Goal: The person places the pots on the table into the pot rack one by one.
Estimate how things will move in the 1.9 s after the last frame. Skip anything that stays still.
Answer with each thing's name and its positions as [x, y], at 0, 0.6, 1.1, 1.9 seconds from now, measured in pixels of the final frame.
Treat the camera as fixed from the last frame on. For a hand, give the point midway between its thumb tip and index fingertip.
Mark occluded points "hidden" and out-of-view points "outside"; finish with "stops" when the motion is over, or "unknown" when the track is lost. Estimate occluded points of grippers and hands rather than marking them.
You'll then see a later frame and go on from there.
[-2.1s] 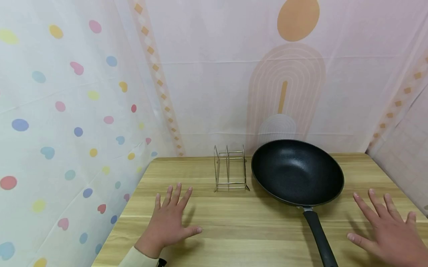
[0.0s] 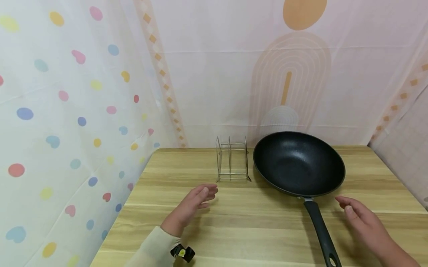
left hand: [203, 186] [215, 185] [223, 185] [239, 186]
right hand: [327, 200] [326, 200] [323, 200] [312, 200]

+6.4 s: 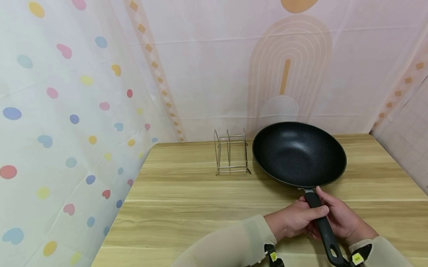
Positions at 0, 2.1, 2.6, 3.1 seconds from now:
black wok with a long handle: [299, 156] [306, 151] [311, 142] [316, 133]
left hand: [318, 214] [315, 203] [315, 202] [310, 199]

